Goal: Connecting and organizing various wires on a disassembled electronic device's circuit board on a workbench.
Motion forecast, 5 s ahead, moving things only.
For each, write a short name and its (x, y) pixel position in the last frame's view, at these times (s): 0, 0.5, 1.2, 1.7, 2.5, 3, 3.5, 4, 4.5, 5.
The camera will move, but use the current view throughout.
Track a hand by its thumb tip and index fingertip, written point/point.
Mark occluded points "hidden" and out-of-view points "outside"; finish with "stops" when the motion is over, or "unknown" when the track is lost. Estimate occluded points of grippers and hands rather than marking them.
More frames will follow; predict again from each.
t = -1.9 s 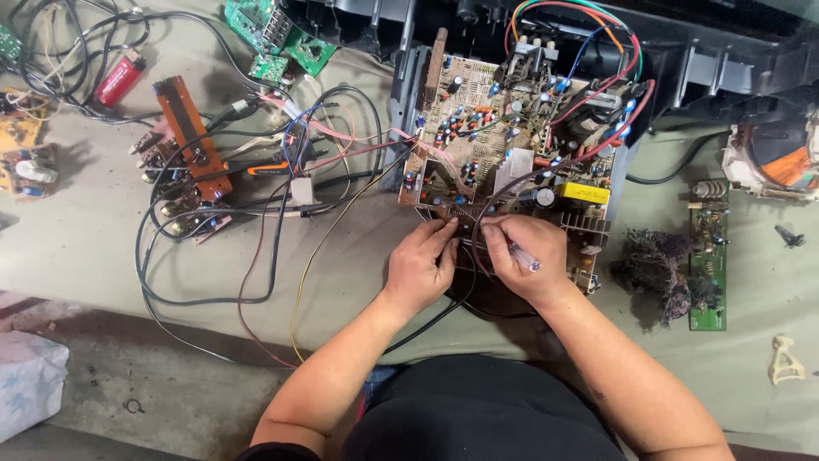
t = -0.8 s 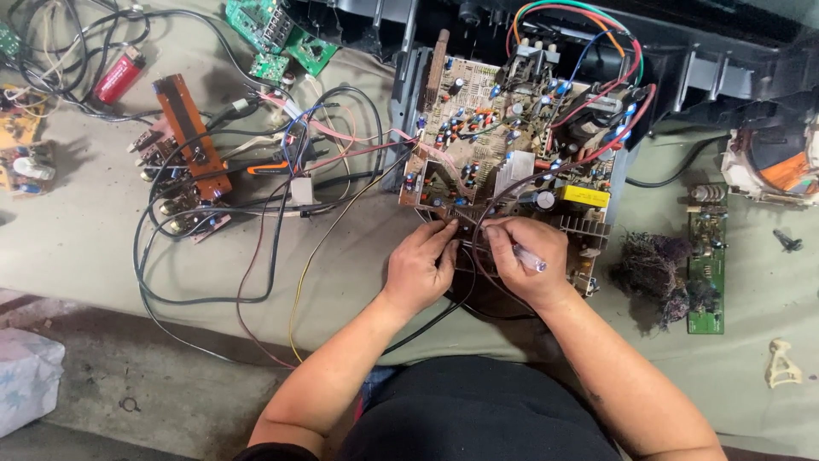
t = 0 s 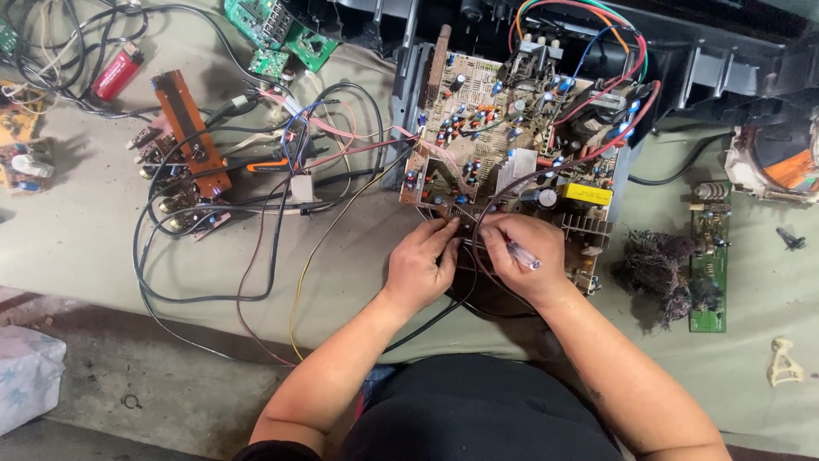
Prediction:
small screwdriver with clear and red handle: (514, 250) (519, 246) (511, 260) (517, 249) (497, 273) (508, 264) (506, 262) (505, 268) (526, 256) (534, 256)
right hand: (485, 225)/(487, 236) (489, 223)/(486, 230) (479, 239)/(477, 242) (485, 222)/(484, 231) (471, 243)/(475, 250) (478, 244)/(480, 246) (482, 236)/(482, 245) (476, 242)/(480, 245) (494, 227)/(490, 239) (502, 224)/(498, 240)

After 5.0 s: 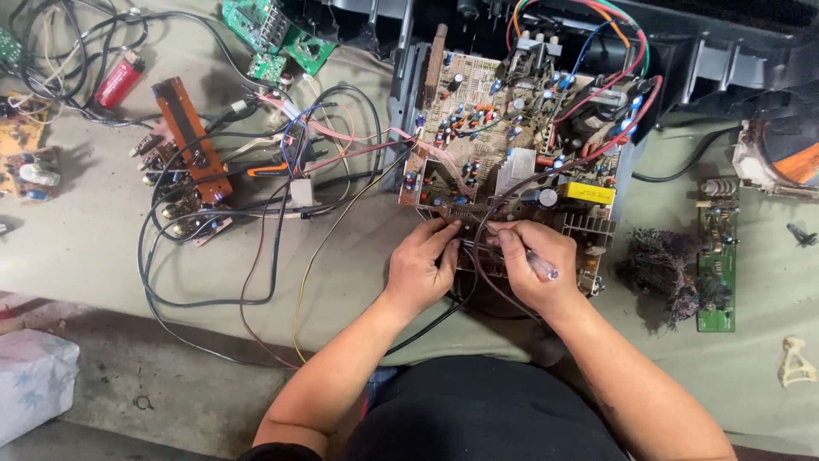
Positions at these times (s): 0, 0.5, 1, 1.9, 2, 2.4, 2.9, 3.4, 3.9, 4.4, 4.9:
small screwdriver with clear and red handle: (534, 259) (533, 260) (528, 261) (521, 266) (520, 266) (521, 267) (520, 269) (518, 267) (517, 268) (509, 272) (492, 258)
pink and white wire pair: (354, 140) (354, 140) (354, 140) (354, 140) (354, 140) (382, 136) (358, 145) (362, 116) (336, 104) (490, 143) (478, 134)
yellow and brown wire pair: (316, 251) (316, 251) (316, 251) (316, 251) (313, 255) (317, 341) (268, 252) (253, 231) (238, 230) stops
left hand: (455, 240)/(461, 224) (454, 241)/(461, 225) (455, 241)/(461, 224) (417, 202)/(415, 185) (410, 176)/(408, 159) (373, 146)/(382, 136) (408, 172)/(409, 157) (407, 147)/(397, 145) (443, 138)/(435, 143) (509, 156)/(508, 149) (473, 128)/(490, 116)
right hand: (500, 226)/(497, 242) (501, 227)/(496, 242) (496, 228)/(494, 243) (489, 238)/(489, 245) (490, 238)/(489, 243) (491, 242)/(490, 248) (488, 243)/(488, 246) (486, 244)/(487, 243) (485, 245)/(487, 246) (477, 250)/(480, 244) (471, 240)/(471, 237)

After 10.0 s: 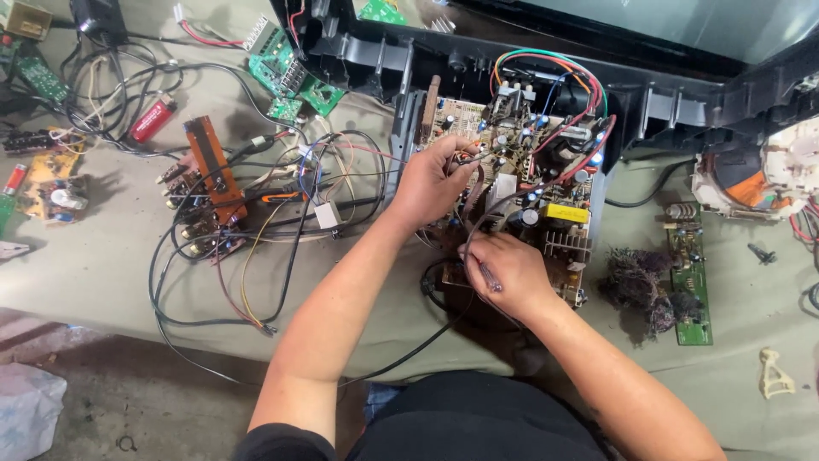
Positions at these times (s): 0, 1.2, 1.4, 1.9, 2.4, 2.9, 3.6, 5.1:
small screwdriver with clear and red handle: (485, 271) (523, 277) (525, 274) (508, 264) (503, 258) (504, 255) (506, 263) (505, 262)
pink and white wire pair: (473, 161) (368, 242) stops
left hand: (471, 167)/(475, 154) (433, 229)/(429, 221) (454, 246)/(454, 237) (464, 211)/(468, 195) (460, 206)/(455, 197) stops
right hand: (465, 259)/(466, 254) (498, 265)/(495, 260) (503, 260)/(502, 256) (487, 245)/(489, 241) (483, 234)/(485, 231) (483, 233)/(486, 230) (481, 236)/(484, 233) (489, 250)/(490, 248)

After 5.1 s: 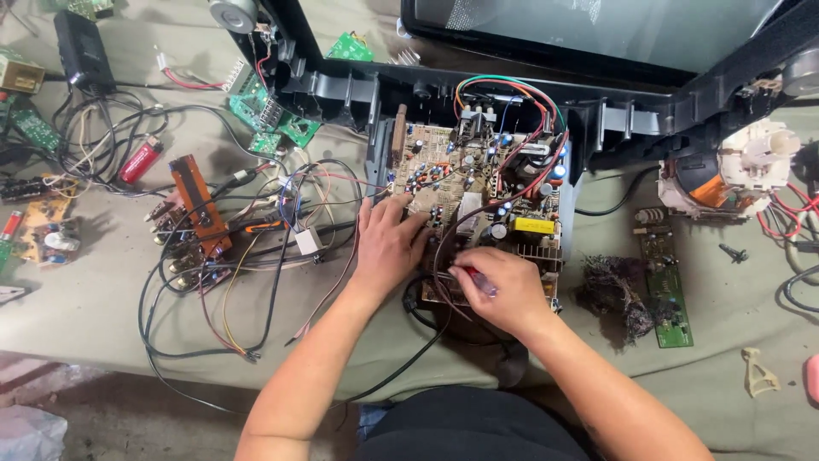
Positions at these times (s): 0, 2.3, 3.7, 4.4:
small screwdriver with clear and red handle: (477, 278) (593, 225) stops
dark purple frayed rag: (618, 295) (619, 326) hidden hidden
left hand: (431, 230)/(426, 218) outside (427, 233)/(447, 222) (441, 227)/(449, 223)
right hand: (456, 268)/(457, 266) (632, 324)/(638, 324) (519, 266)/(555, 219) (519, 267)/(554, 220)

